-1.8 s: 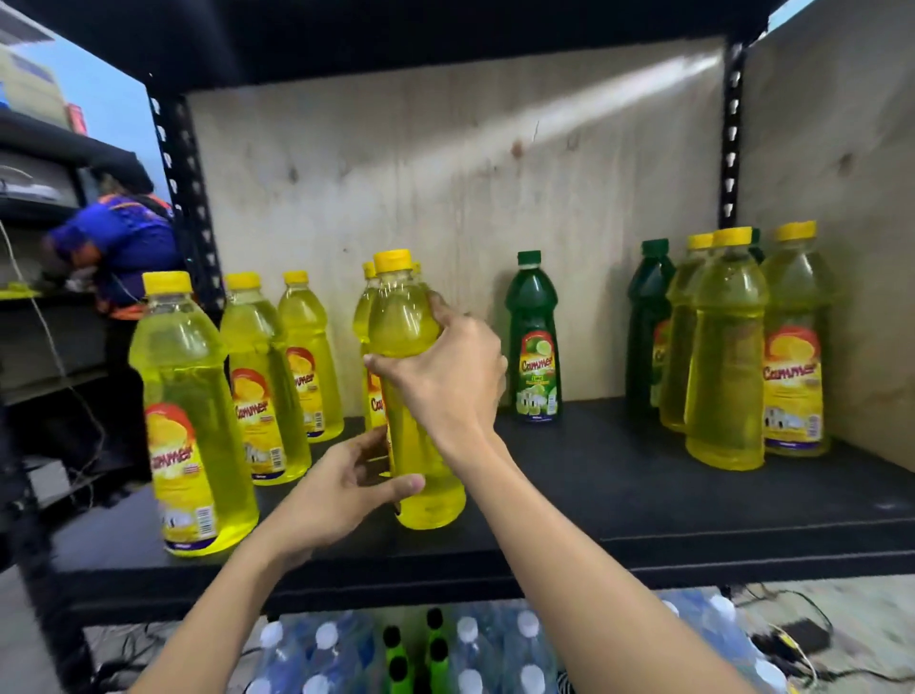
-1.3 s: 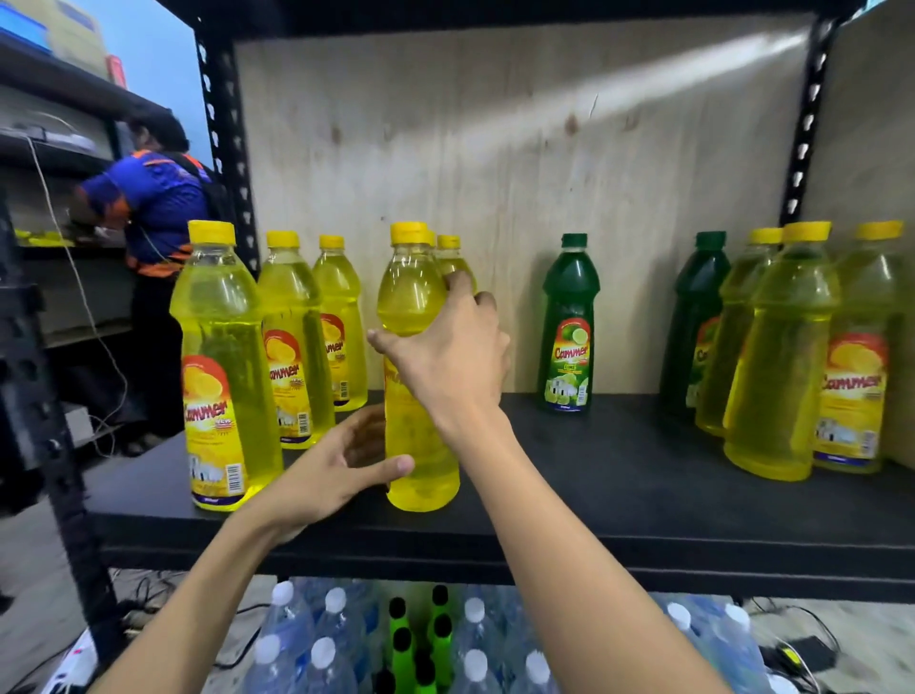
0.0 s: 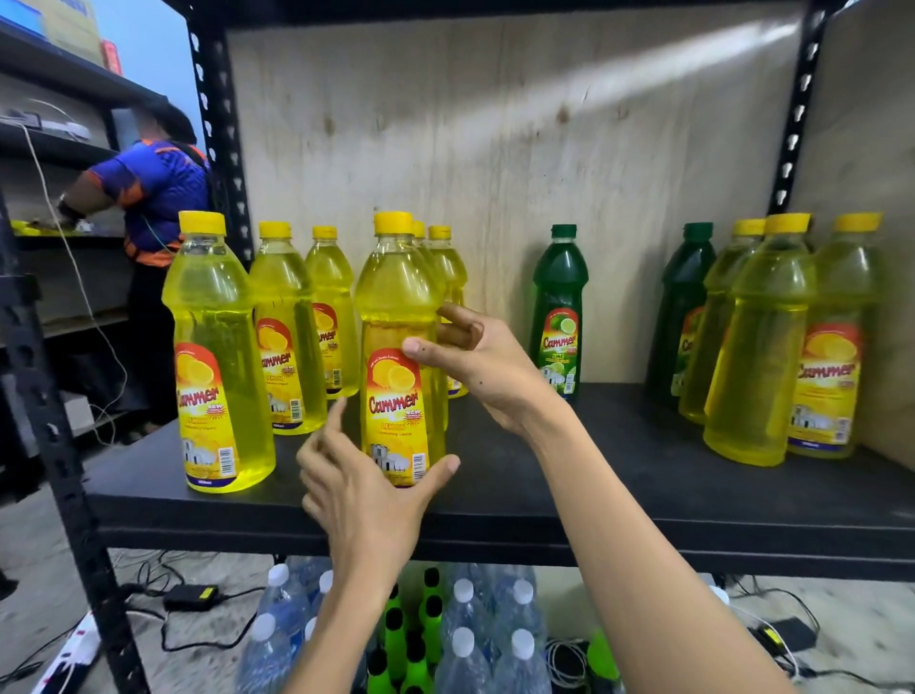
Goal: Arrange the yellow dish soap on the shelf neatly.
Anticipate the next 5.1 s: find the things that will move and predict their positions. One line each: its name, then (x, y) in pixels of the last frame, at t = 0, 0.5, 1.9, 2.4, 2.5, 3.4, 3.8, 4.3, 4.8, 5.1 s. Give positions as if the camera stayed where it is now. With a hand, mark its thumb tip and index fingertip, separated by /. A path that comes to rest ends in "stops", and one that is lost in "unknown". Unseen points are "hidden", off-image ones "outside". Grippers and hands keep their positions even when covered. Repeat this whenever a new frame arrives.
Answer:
yellow dish soap bottle: (762, 345) (775, 349) (757, 349) (755, 356) (761, 358) (767, 366) (767, 366) (765, 373) stops
left hand: (458, 456)/(344, 406) (704, 454)/(699, 406) (715, 415)/(728, 368) (763, 444)/(747, 382) (766, 448)/(760, 386) (809, 487)/(729, 417) (807, 487)/(744, 423) (673, 463)/(696, 417) (687, 360)/(660, 336) (679, 359)/(655, 336)
right hand: (402, 351)/(432, 309) (743, 295)/(819, 253) (748, 329)/(815, 282) (736, 330)/(804, 278) (735, 330)/(807, 287) (733, 323)/(825, 275) (724, 321)/(835, 282) (719, 287)/(778, 213) (658, 225)/(673, 205) (653, 233)/(678, 215)

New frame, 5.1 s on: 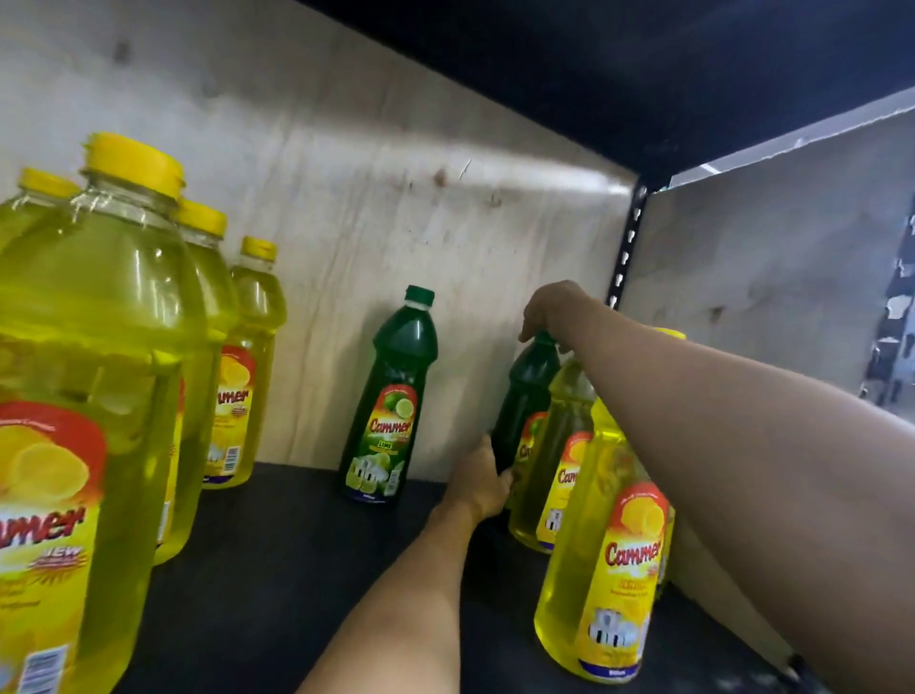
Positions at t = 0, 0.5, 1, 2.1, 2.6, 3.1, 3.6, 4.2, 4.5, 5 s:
yellow dish soap bottle: (612, 518) (612, 518) (612, 518) (612, 518) (612, 518) (612, 518) (612, 518) (623, 499) (623, 495) (615, 496)
green dish soap bottle: (526, 408) (509, 413) (499, 430) (406, 423) stops
yellow dish soap bottle: (878, 434) (878, 434) (878, 434) (878, 434) (878, 434) (878, 434) (878, 434) (878, 434) (878, 434) (753, 484)
left hand: (515, 466)/(493, 435) (502, 459)/(475, 428) (479, 487)/(450, 432) (415, 520)/(377, 436) (403, 517)/(372, 436) (405, 514)/(357, 425) (598, 596)/(546, 482) (669, 633)/(589, 535) (664, 640)/(584, 544) (577, 494)/(586, 475)
right hand: (511, 324)/(534, 313) (522, 343)/(534, 322) (499, 349)/(532, 338) (397, 364)/(440, 312) (392, 362)/(440, 310) (395, 373)/(443, 311) (661, 405)/(708, 358) (639, 445)/(683, 378) (652, 451)/(680, 383) (656, 454)/(710, 417)

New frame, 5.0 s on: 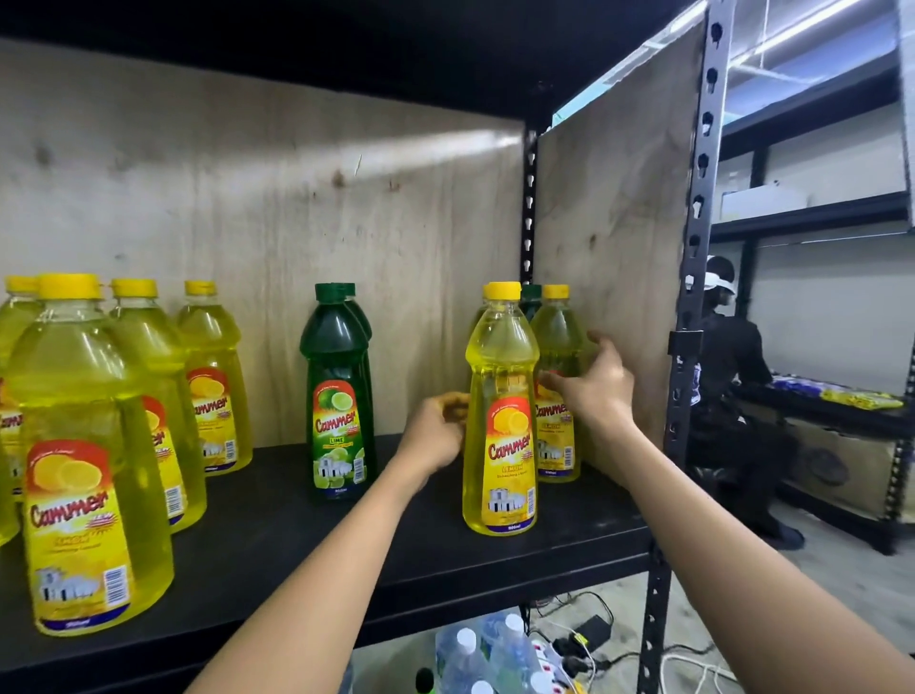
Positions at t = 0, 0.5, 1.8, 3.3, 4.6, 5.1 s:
yellow dish soap bottle: (558, 384) (545, 386) (468, 314) (480, 309) stops
yellow dish soap bottle: (479, 322) (477, 330) (454, 386) (449, 387) (433, 378) (433, 378)
green dish soap bottle: (530, 302) (530, 302) (530, 302) (537, 337) (597, 442) (399, 436)
left hand: (481, 417)/(481, 401) (474, 436)/(475, 417) (445, 444)/(433, 403) (456, 434)/(426, 380) (597, 556)/(530, 455) (417, 527)/(379, 451)
right hand: (537, 373)/(585, 333) (534, 385)/(573, 359) (495, 399)/(493, 411) (517, 333)/(535, 330) (551, 393)/(642, 321) (355, 388)/(436, 330)

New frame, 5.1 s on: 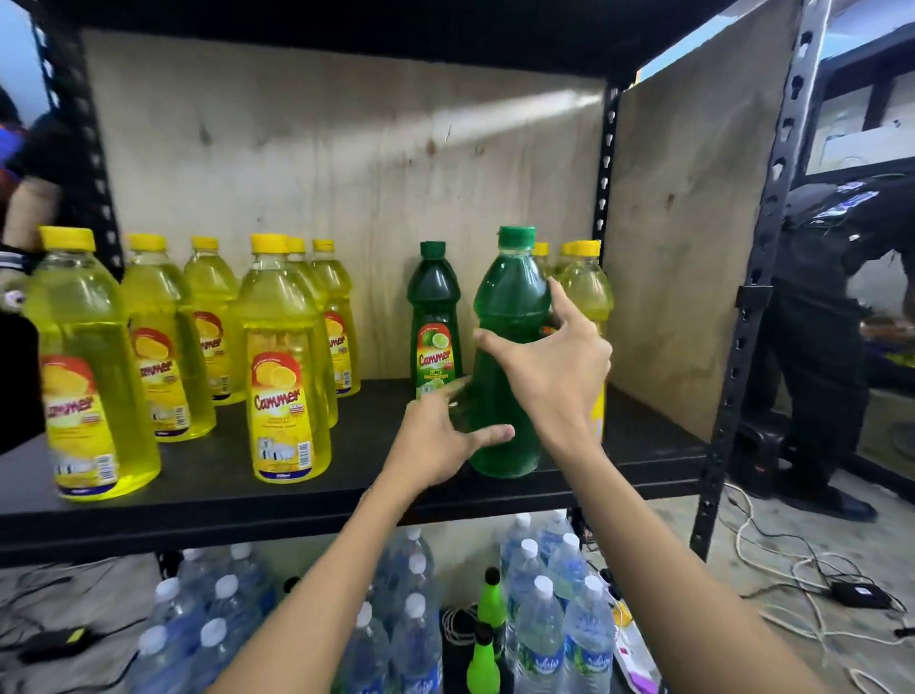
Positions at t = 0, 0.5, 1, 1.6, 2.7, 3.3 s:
yellow dish soap bottle: (542, 262) (542, 262) (542, 262) (542, 262) (542, 262) (530, 327)
green dish soap bottle: (509, 358) (445, 349) (435, 355) stops
left hand: (514, 430)/(479, 377) (452, 412)/(417, 369) (454, 417)/(420, 378) (460, 436)/(425, 384) (513, 406)/(510, 367) (510, 375)/(497, 360)
right hand: (477, 322)/(536, 280) (414, 317)/(483, 280) (427, 339)/(447, 304) (440, 351)/(457, 322) (586, 327)/(588, 314) (571, 377)/(566, 362)

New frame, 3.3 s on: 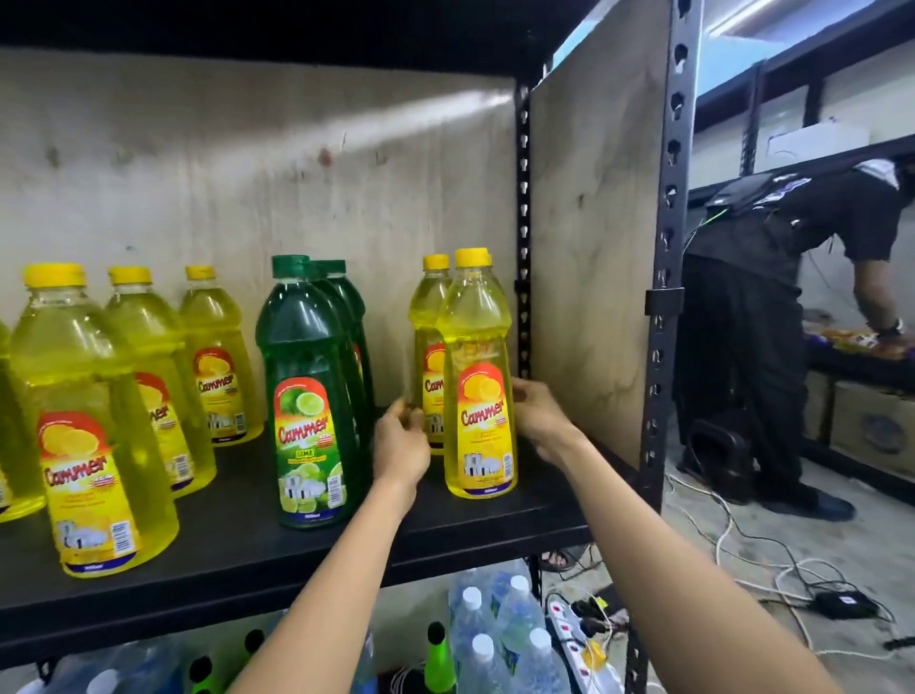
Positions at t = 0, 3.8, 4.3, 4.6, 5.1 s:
yellow dish soap bottle: (430, 351) (392, 322) stops
left hand: (414, 408)/(403, 390) (403, 380)/(411, 387) (413, 380)/(421, 386) (417, 377)/(429, 383) (432, 443)/(438, 414)
right hand: (483, 404)/(478, 388) (483, 382)/(485, 395) (473, 414)/(468, 415) (475, 415)/(469, 413) (519, 444)/(502, 405)

